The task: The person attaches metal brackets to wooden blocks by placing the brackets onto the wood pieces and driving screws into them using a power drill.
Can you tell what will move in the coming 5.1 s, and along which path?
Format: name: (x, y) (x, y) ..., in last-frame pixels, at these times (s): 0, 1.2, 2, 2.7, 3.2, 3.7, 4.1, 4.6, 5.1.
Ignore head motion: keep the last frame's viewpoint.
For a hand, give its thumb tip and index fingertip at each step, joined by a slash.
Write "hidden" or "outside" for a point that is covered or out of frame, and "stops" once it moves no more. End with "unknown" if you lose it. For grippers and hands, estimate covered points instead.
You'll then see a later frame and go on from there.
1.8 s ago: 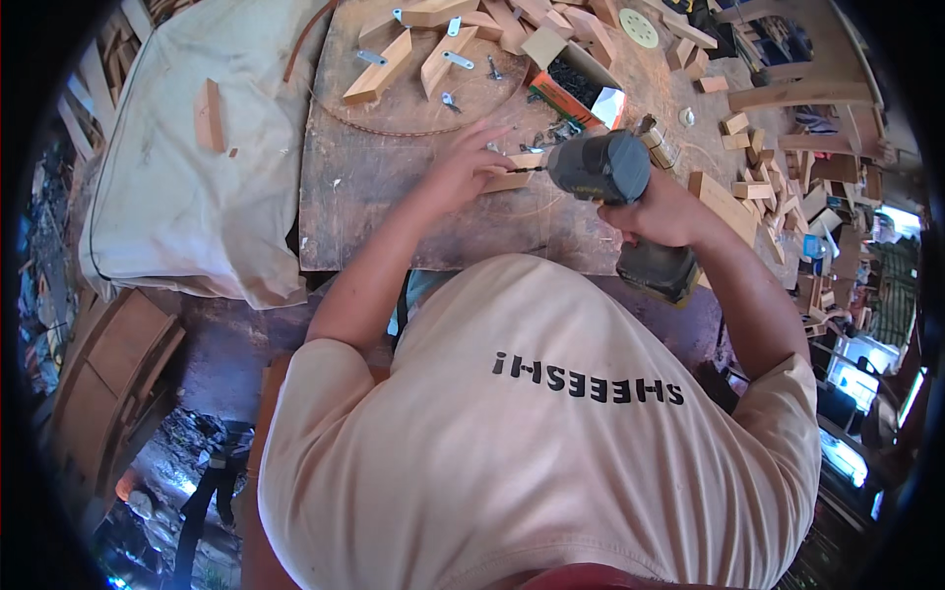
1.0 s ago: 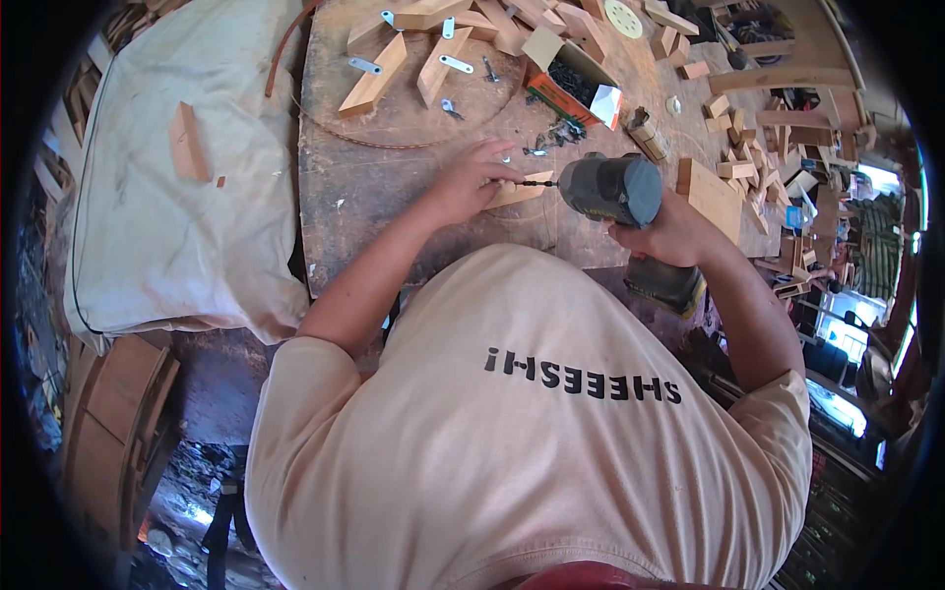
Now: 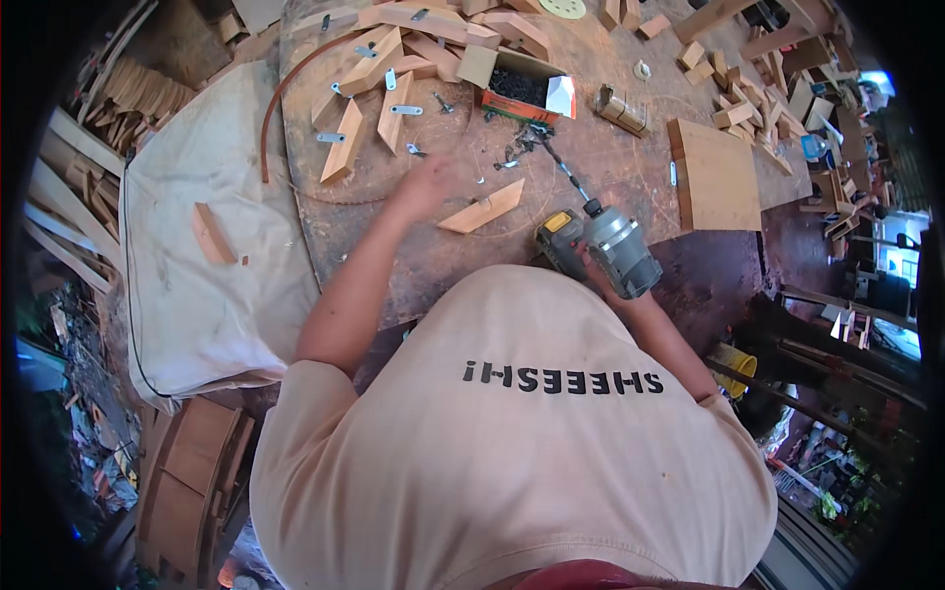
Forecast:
grey and yellow cordless drill: (608, 248) (614, 252) (612, 252) (611, 252) (612, 252) (615, 250) (616, 244) (594, 197) (564, 176)
angled wooden block: (483, 208) (494, 207) (496, 205) (492, 207) (487, 207) (490, 207) (490, 207) (503, 201) (498, 206)
left hand: (458, 165)/(452, 150) (487, 199)/(484, 180) (486, 213)/(480, 180) (483, 204)/(481, 178) (483, 204)/(480, 176) (502, 144)/(502, 108) (532, 125)/(546, 116) (484, 207)/(501, 194) (477, 208)/(498, 192)
right hand: (586, 244)/(585, 227) (580, 250)/(581, 239) (583, 253)/(580, 243) (581, 252)/(579, 240) (582, 251)/(581, 239) (584, 253)/(586, 239) (590, 249)/(590, 236) (601, 226)/(594, 201) (575, 209)/(575, 194)

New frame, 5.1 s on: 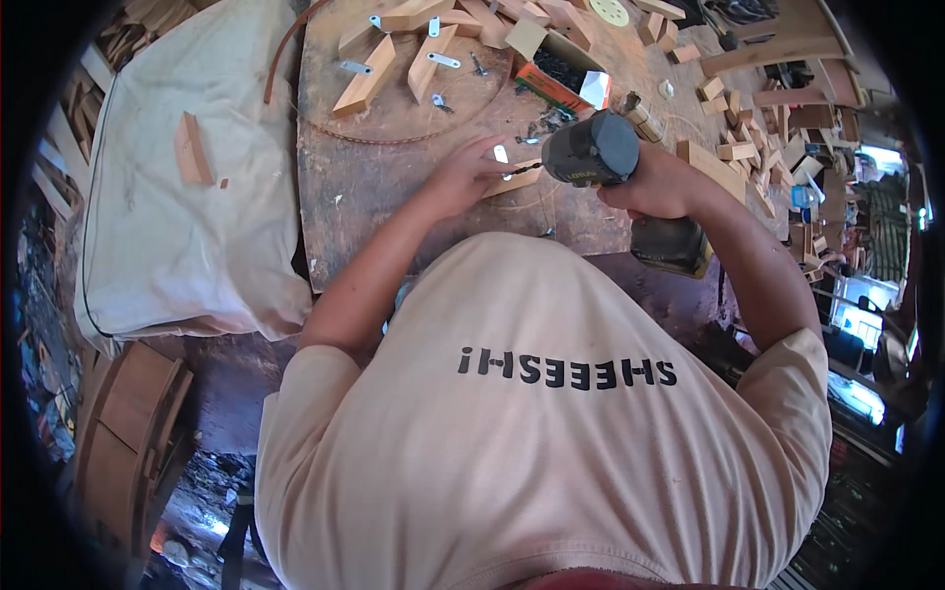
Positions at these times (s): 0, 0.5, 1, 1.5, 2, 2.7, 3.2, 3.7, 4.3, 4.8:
grey and yellow cordless drill: (600, 159) (595, 159) (594, 160) (593, 160) (592, 164) (600, 177) stops
left hand: (486, 177)/(512, 165) (484, 178)/(511, 165) (485, 179)/(513, 166) (482, 180)/(511, 167) (485, 180)/(512, 168) (473, 180)/(470, 177) (482, 158)/(478, 148) (506, 157)/(508, 155) stops
right hand: (607, 193)/(604, 180) (601, 189)/(599, 179) (601, 191)/(599, 182) (600, 192)/(598, 180) (602, 196)/(594, 172) (611, 207)/(598, 175) stops

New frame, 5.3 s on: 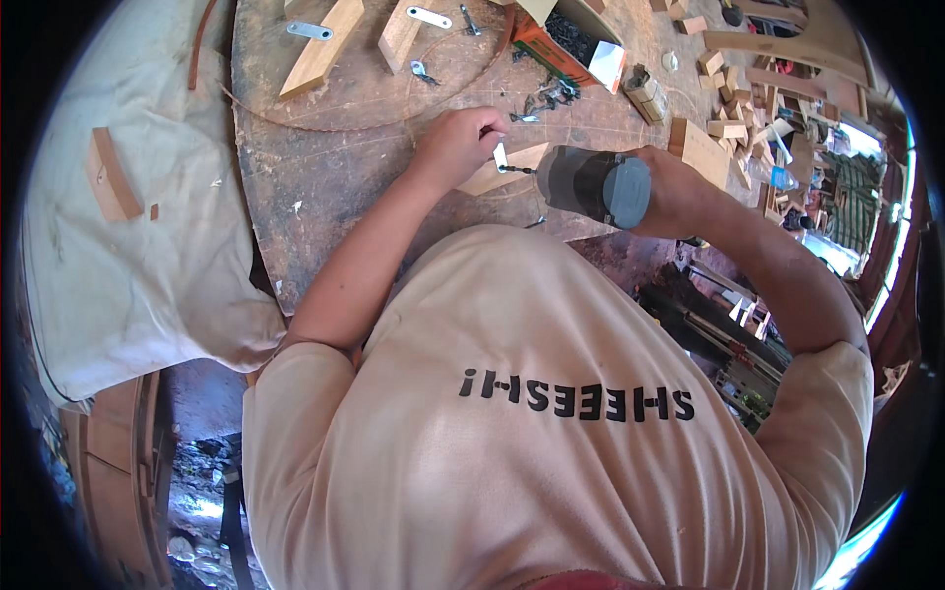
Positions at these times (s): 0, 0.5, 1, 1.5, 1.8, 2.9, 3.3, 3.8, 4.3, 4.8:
grey and yellow cordless drill: (596, 187) (593, 187) (591, 185) (594, 177) (630, 193) (652, 196) (651, 197) (658, 206) (651, 195) (669, 212)
angled wooden block: (502, 170) (502, 168) (502, 169) (495, 170) (493, 164) (442, 123) outside outside stops
small flat metal bracket: (501, 156) (501, 155) (500, 156) (497, 153) (485, 148) (413, 117) outside outside stops
left hand: (501, 131)/(500, 126) (499, 128)/(500, 125) (500, 131)/(500, 127) (499, 129)/(502, 122) (493, 139)/(494, 126) (406, 109)/(406, 109) outside outside (470, 148)/(482, 131) (497, 167)/(497, 144)
right hand: (615, 216)/(605, 188) (611, 211)/(601, 184) (609, 210)/(596, 183) (613, 206)/(600, 171) (636, 214)/(626, 178) (599, 183)/(603, 167) (602, 186)/(610, 168) (612, 189)/(624, 176) (594, 185)/(605, 163) (630, 188)/(626, 150)

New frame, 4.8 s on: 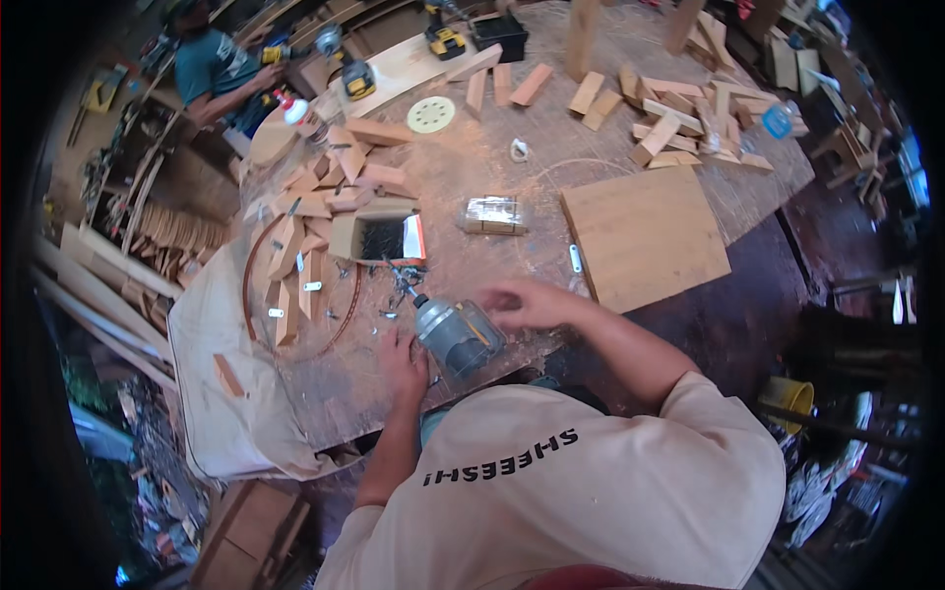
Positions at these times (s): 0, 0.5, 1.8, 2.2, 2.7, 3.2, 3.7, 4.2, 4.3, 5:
shiny tin can: (493, 215) (489, 217) (553, 262) (557, 259) (551, 261) (539, 265) (542, 287) stops
angled wooden block with bracket: (286, 311) (286, 311) (286, 311) (286, 311) (277, 343) (311, 344) hidden hidden hidden hidden
angled wooden block with bracket: (310, 285) (310, 285) (310, 285) (311, 280) (258, 308) (276, 305) (318, 315) (348, 362) (348, 359) (346, 370)
left hand: (422, 344)/(412, 328) (432, 339)/(420, 326) (332, 285)/(310, 269) (324, 292)/(314, 284) (276, 313)/(271, 314) (291, 312)/(294, 303) (331, 339)/(320, 338) (360, 362)/(341, 365) (358, 365)/(337, 371) (359, 370)/(338, 371)
right hand: (497, 317)/(480, 285) (502, 228)/(492, 193) (545, 273)/(574, 242) (557, 264)/(579, 240) (550, 265)/(576, 242) (535, 273)/(564, 243) (542, 246)/(556, 212) outside outside outside

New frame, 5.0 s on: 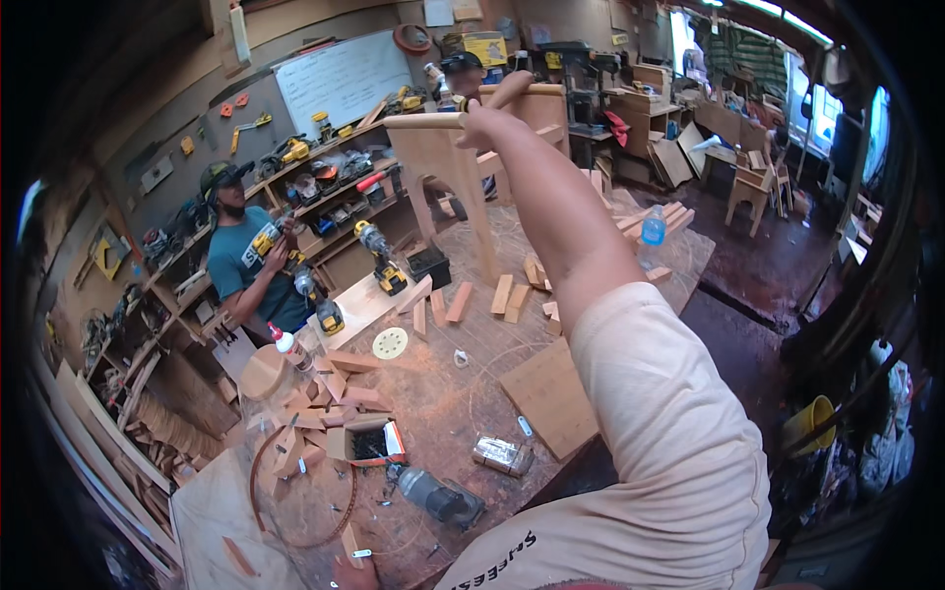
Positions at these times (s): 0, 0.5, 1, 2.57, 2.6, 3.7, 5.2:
angled wooden block with bracket: hidden hidden hidden (357, 586) (357, 588) (354, 566) hidden
angled wooden block with bracket: (353, 546) (359, 534) (355, 541) (365, 541) (366, 541) (391, 531) (375, 536)
left hand: (365, 549)/(345, 552) (370, 545)/(349, 545) (365, 549)/(346, 551) (375, 547)/(357, 550) (375, 548)/(357, 551) (391, 542)/(374, 532) (374, 550)/(352, 534)
right hand: (468, 140)/(487, 105) (498, 143)/(502, 111) (479, 134)/(494, 96) (478, 145)/(488, 107) (476, 148)/(486, 107) (419, 219)/(408, 155) (459, 561)/(445, 552)

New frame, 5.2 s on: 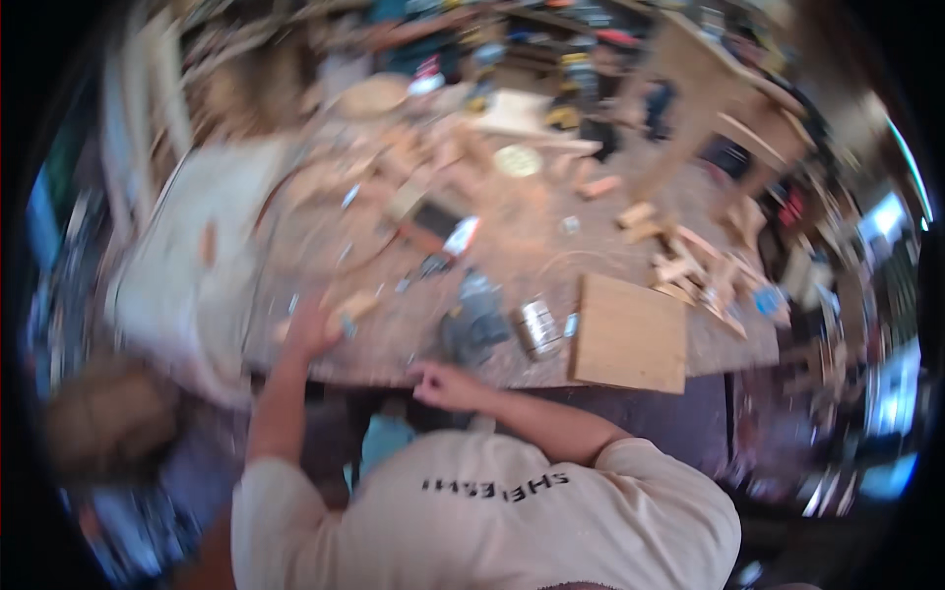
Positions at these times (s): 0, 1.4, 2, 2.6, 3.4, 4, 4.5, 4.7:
angled wooden block with bracket: hidden (360, 171) (347, 189) (333, 172) (322, 179) (321, 253) (295, 221) (292, 212)
left hand: (342, 324)/(334, 295) (352, 189)/(349, 175) (336, 209)/(337, 188) (331, 185)/(324, 190) (316, 170)/(319, 180) (304, 210)/(318, 221) (300, 217)/(299, 235) (298, 208)/(296, 226)
right hand: (417, 391)/(411, 372) (413, 338)/(415, 331) stops

